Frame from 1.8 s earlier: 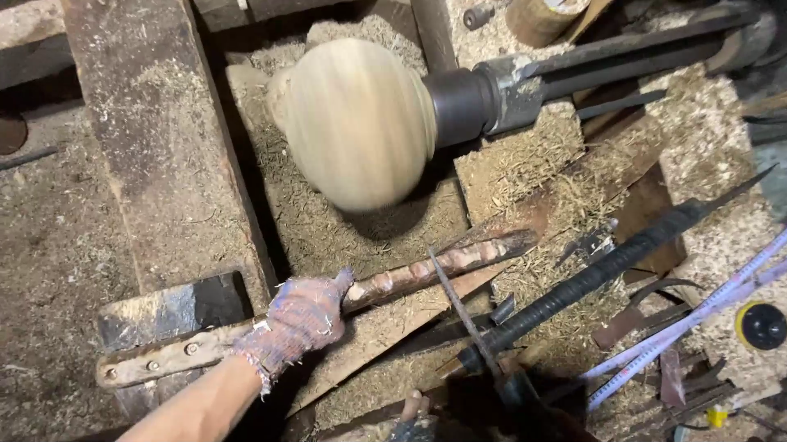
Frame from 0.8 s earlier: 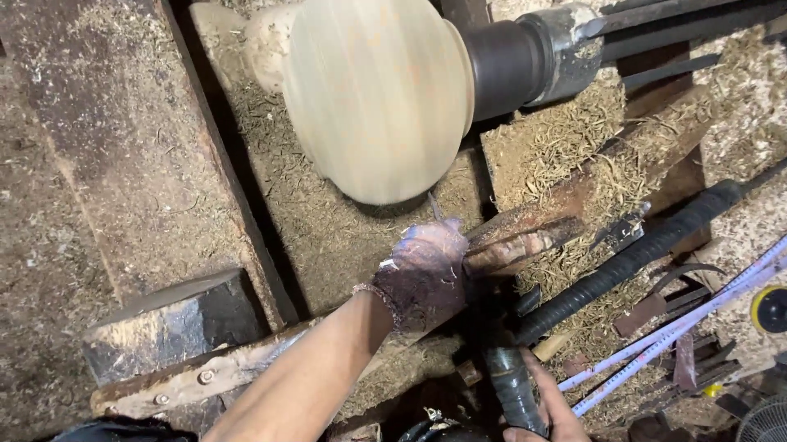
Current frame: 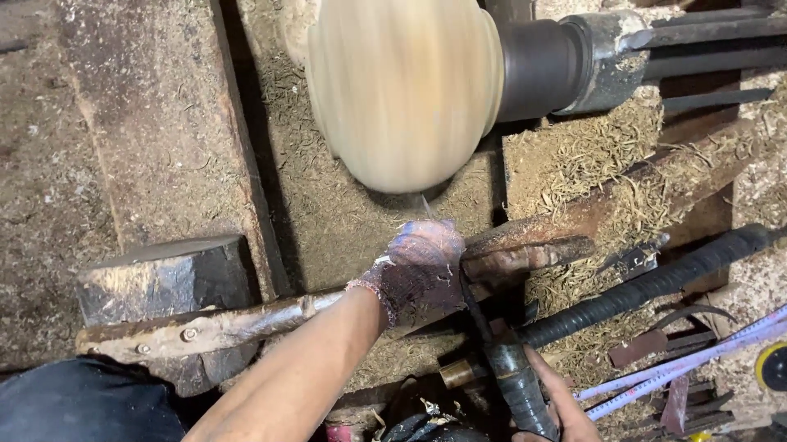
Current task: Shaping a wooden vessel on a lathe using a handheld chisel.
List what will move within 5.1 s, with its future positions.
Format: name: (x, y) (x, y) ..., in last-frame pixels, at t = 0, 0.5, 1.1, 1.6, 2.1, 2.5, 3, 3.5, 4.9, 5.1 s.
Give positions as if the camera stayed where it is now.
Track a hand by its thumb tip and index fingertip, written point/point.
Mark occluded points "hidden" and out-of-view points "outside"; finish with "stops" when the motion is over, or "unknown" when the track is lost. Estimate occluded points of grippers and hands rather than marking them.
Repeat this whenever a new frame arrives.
chisel with short black-taped handle: (488, 331) (488, 333) (482, 335) (487, 330) (498, 326) (500, 323) (491, 328) (485, 332) (499, 311) (497, 314)
left hand: (447, 264)/(449, 257) (441, 264)/(438, 254) (461, 244)/(462, 241) (459, 271)/(447, 263) (456, 264)/(442, 263) (446, 249)/(446, 254) (475, 276)/(455, 262) (462, 285)/(451, 262) (440, 232)/(427, 248) (443, 251)/(438, 262)
right hand: (504, 426)/(526, 349) (504, 425)/(524, 347) (479, 434)/(512, 354) (499, 428)/(522, 345) (532, 423)/(541, 337) (532, 418)/(543, 335) (499, 425)/(524, 346) (481, 433)/(517, 356) (553, 376)/(541, 355) (547, 336)/(532, 328)

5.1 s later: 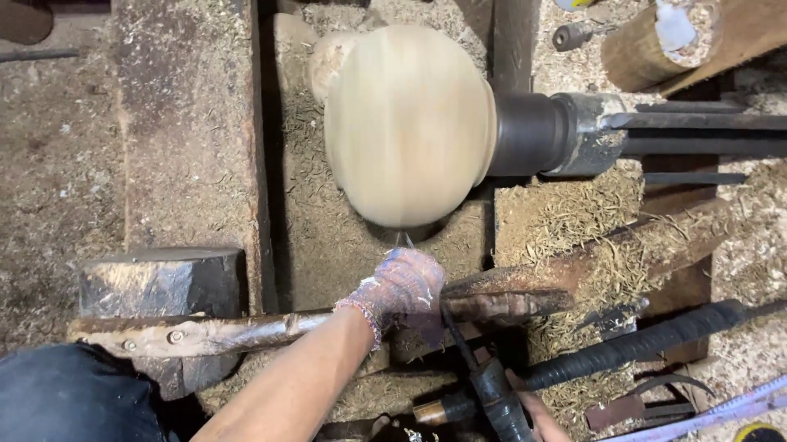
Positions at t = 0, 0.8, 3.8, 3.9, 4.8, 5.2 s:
chisel with short black-taped handle: (471, 360) (459, 381) (476, 372) (477, 368) stops
wooden tool rest bar: (323, 323) (323, 328) (282, 328) stops
left hand: (423, 290)/(417, 300) (423, 314)/(423, 302) (438, 287)/(425, 291) (427, 278)/(410, 278) (423, 267)/(415, 265) (441, 282)/(441, 282)
right hand: (520, 390)/(507, 380) (482, 438)/(475, 423) unknown

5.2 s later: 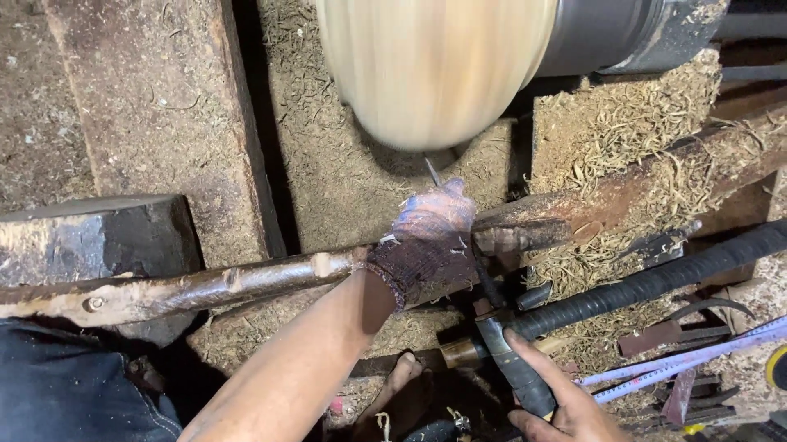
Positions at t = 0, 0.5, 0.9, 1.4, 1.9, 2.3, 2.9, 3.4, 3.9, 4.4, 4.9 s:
chisel with short black-taped handle: (496, 302) (490, 306) (482, 309) (500, 319) (526, 288) (535, 280) (535, 280) (527, 289) (527, 283) (538, 276) (538, 277)
wooden tool rest bar: (280, 274) (278, 276) (269, 276) (279, 268) (310, 261) stops
left hand: (456, 213)/(456, 213) (463, 217)/(466, 218) (462, 227)/(470, 215) (494, 213)/(443, 220) (499, 200)/(489, 195) (493, 203)/(492, 205) (490, 210)/(514, 165) (499, 212)/(514, 181) (506, 176)/(507, 171) (500, 178)/(498, 184) (489, 213)/(489, 216)
right hand: (512, 415)/(509, 338) (493, 419)/(496, 348) (473, 416)/(485, 352) (517, 433)/(534, 362) (544, 404)/(551, 319) (567, 402)/(561, 311) (567, 413)/(557, 323) (538, 424)/(537, 330) (557, 405)/(539, 333) (602, 390)/(568, 315) (598, 404)/(563, 319)

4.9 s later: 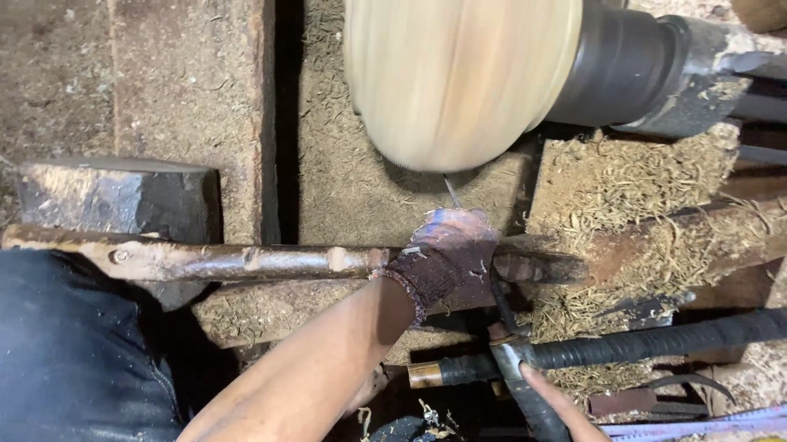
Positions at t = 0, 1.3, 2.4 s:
chisel with short black-taped handle: (509, 323) (531, 347) (548, 301)
wooden tool rest bar: (296, 262) (305, 255) (333, 251)
left hand: (475, 249)/(475, 252) (519, 264)/(509, 255) (518, 232)/(515, 221)
right hand: outside/(527, 370) (558, 413)/(536, 375) (569, 437)/(562, 346)

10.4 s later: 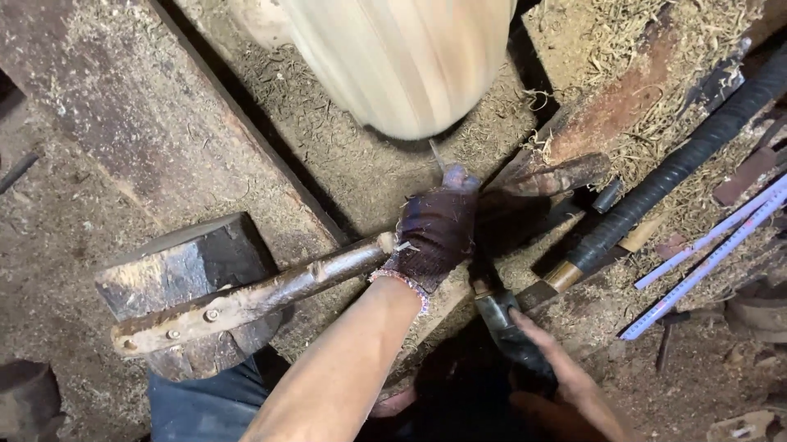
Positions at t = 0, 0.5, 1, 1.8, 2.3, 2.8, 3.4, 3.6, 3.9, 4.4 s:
left hand: (460, 196)/(463, 175) (467, 208)/(477, 180) (466, 188)/(445, 193) (428, 181)/(447, 176) (463, 175)/(410, 217) (469, 180)/(478, 191) (475, 199)/(473, 179) (472, 204)/(472, 185) (470, 186)/(467, 199) (459, 187)/(445, 182)
right hand: (549, 352)/(521, 318) (539, 349)/(500, 325) (527, 345)/(517, 323) (550, 351)/(533, 301) (551, 361)/(531, 322) (494, 400)/(500, 331) (505, 389)/(503, 325) (496, 398)/(494, 331) (489, 394)/(495, 318) (514, 388)/(510, 330)

